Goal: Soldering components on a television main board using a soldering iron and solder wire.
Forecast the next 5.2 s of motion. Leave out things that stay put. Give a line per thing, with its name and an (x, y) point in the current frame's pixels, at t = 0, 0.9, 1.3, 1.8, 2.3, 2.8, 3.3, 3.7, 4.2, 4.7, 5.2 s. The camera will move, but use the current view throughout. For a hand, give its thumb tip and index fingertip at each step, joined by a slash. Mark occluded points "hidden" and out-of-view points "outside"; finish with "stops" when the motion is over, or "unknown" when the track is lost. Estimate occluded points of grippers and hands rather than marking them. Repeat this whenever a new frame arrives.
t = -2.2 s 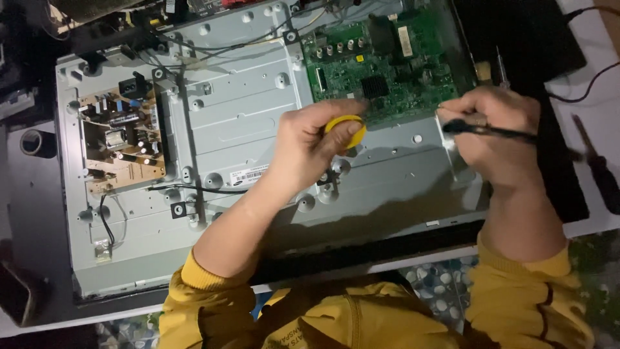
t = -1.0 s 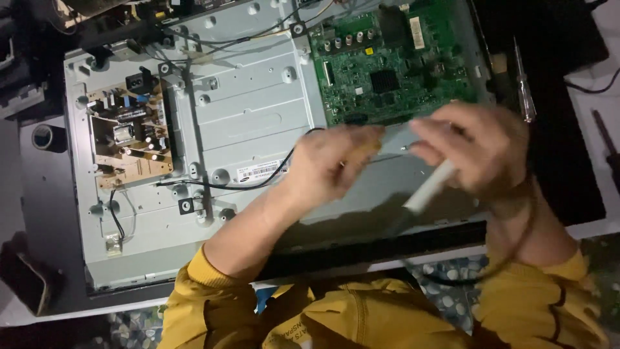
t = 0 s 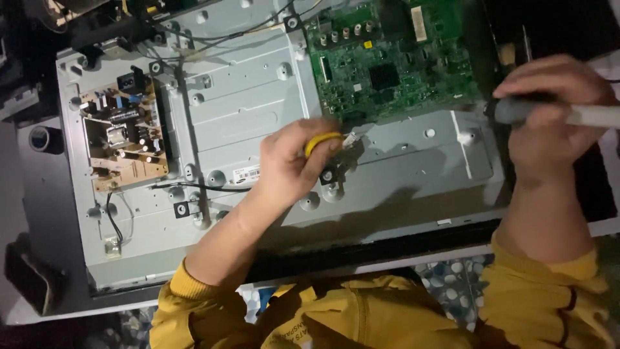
white and grey soldering iron: (572, 114) (525, 122) (520, 124) (518, 125) (515, 126) (514, 126) (515, 125) (540, 115) (534, 120) (528, 122) (521, 132)
yellow solder wire spool: (324, 142) (328, 152) (329, 150) (330, 151) (330, 151) (331, 152) (332, 151) (334, 152) stops
left hand: (336, 143)/(336, 129) (341, 149)/(339, 136) (341, 149)/(339, 134) (341, 149)/(340, 134) (341, 149)/(341, 135) (342, 151)/(340, 135) (340, 151)/(341, 134) (344, 152)/(343, 136) stops
right hand: (545, 118)/(506, 89) (447, 109)/(459, 107) (443, 109)/(453, 108) (441, 110)/(452, 108) (441, 112)/(449, 111) (440, 111)/(450, 109) (441, 110)/(447, 111) (465, 87)/(477, 98) (457, 97)/(471, 103) (451, 100)/(462, 105) (452, 108)/(458, 101)

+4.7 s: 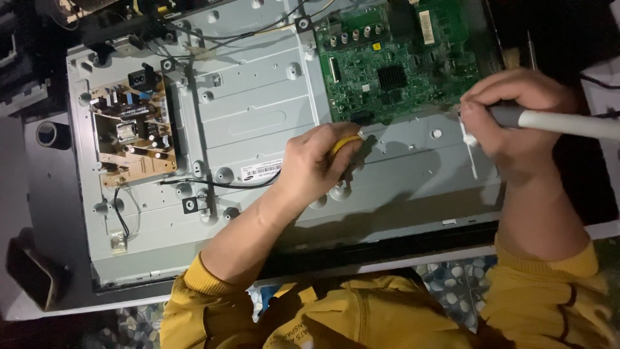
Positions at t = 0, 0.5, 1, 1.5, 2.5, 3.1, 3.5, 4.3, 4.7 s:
white and grey soldering iron: (535, 120) (528, 130) (439, 178) (467, 153) (419, 172) (443, 156) (520, 139) (421, 179) (516, 161)
yellow solder wire spool: (345, 143) (344, 144) (339, 152) (334, 161) (351, 163) (329, 147) (318, 138) (352, 170) (329, 148)
left hand: (356, 143)/(355, 131) (355, 145)/(353, 131) (373, 177)/(372, 166) (347, 161)/(346, 149) (366, 165)/(365, 153) (340, 144)/(342, 134) (326, 133)/(328, 126) (365, 171)/(367, 157) (341, 145)/(342, 137)
right hand: (459, 99)/(470, 104) (460, 106)/(466, 100) (407, 144)/(415, 140) (445, 130)/(443, 126) (395, 149)/(397, 133) (440, 145)/(431, 128) (481, 113)/(492, 89) (404, 142)/(406, 135) (471, 133)/(482, 98)

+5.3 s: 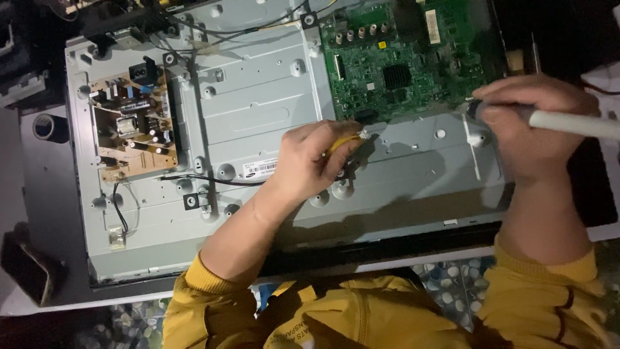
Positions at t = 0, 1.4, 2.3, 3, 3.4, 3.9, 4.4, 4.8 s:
white and grey soldering iron: (544, 120) (529, 130) (527, 133) (527, 133) (585, 112) (561, 116) (552, 117) (547, 120)
yellow solder wire spool: (343, 142) (346, 141) (346, 141) (345, 142) (363, 133) stops
left hand: (356, 142)/(355, 130) (356, 140)/(357, 126) (356, 141)/(357, 129) (356, 141)/(357, 132) (377, 129)/(376, 126) (370, 128)/(372, 116) stops
right hand: (476, 96)/(482, 99) (473, 99)/(473, 108) (469, 104)/(473, 110) (470, 102)/(473, 118) (525, 80)/(528, 98) (503, 87)/(503, 102) (495, 88)/(498, 100) (487, 89)/(493, 102)

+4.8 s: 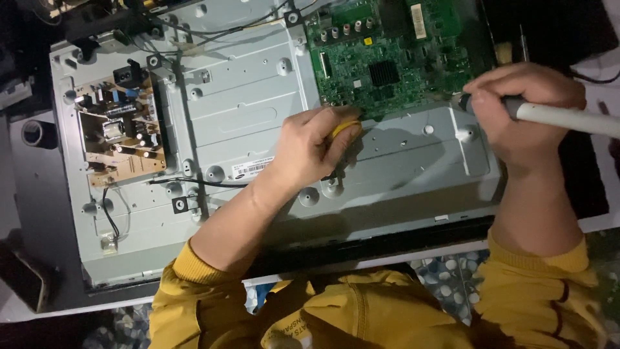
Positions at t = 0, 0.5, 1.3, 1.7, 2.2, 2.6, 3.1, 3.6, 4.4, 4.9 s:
white and grey soldering iron: (532, 112) (528, 116) (526, 119) (525, 119) (551, 121) (535, 121) (533, 121) (529, 122) (529, 122) (558, 112)
yellow solder wire spool: (346, 127) (344, 127) (345, 129) (345, 129) (347, 134) (348, 131) (348, 130) (348, 129) (348, 129) (362, 135)
left hand: (353, 127)/(354, 114) (354, 128)/(354, 114) (354, 128)/(355, 114) (354, 128)/(356, 115) (359, 134)/(359, 122) (359, 132)/(360, 118) (357, 129)/(358, 114) (358, 129)/(360, 117) (360, 130)/(362, 116) (374, 133)/(371, 126)
right hand: (472, 83)/(478, 96) (473, 86)/(474, 101) (470, 91)/(472, 101) (469, 86)/(474, 112) (491, 89)/(494, 99) (480, 88)/(486, 103) (478, 88)/(483, 102) (471, 85)/(480, 105) (472, 89)/(479, 107) (505, 73)/(509, 96)

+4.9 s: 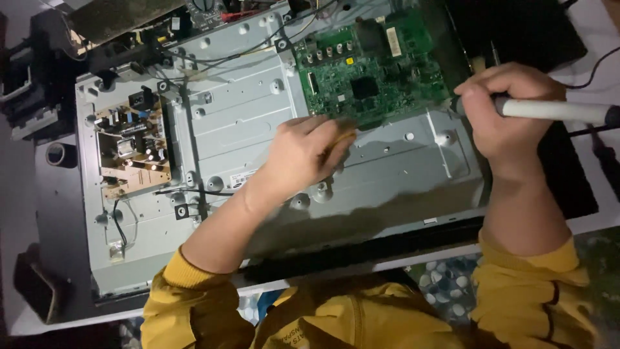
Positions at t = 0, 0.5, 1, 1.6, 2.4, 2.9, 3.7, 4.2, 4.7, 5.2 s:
white and grey soldering iron: (518, 109) (512, 110) (424, 157) (422, 150) (443, 137) (446, 142) (447, 141) (538, 102) (517, 113) (510, 114)
yellow solder wire spool: (343, 138) (335, 130) (346, 143) (346, 145) (330, 136) (328, 134) (325, 144) (330, 131) stops
left hand: (353, 135)/(350, 128) (346, 129)/(348, 121) (360, 142)/(359, 130) (356, 146)/(360, 135) (340, 129)/(344, 124) (337, 128)/(340, 125) (334, 137)/(337, 131) (341, 127)/(341, 119) (345, 129)/(344, 121) (346, 130)/(346, 122)
right hand: (467, 78)/(474, 97) (462, 81)/(466, 99) (395, 144)/(400, 116) (401, 121)/(408, 116) (420, 111)/(427, 114) (408, 144)/(419, 102) (412, 116)/(426, 115) (514, 107)/(481, 83) (457, 82)/(463, 100) (453, 86)/(462, 104)

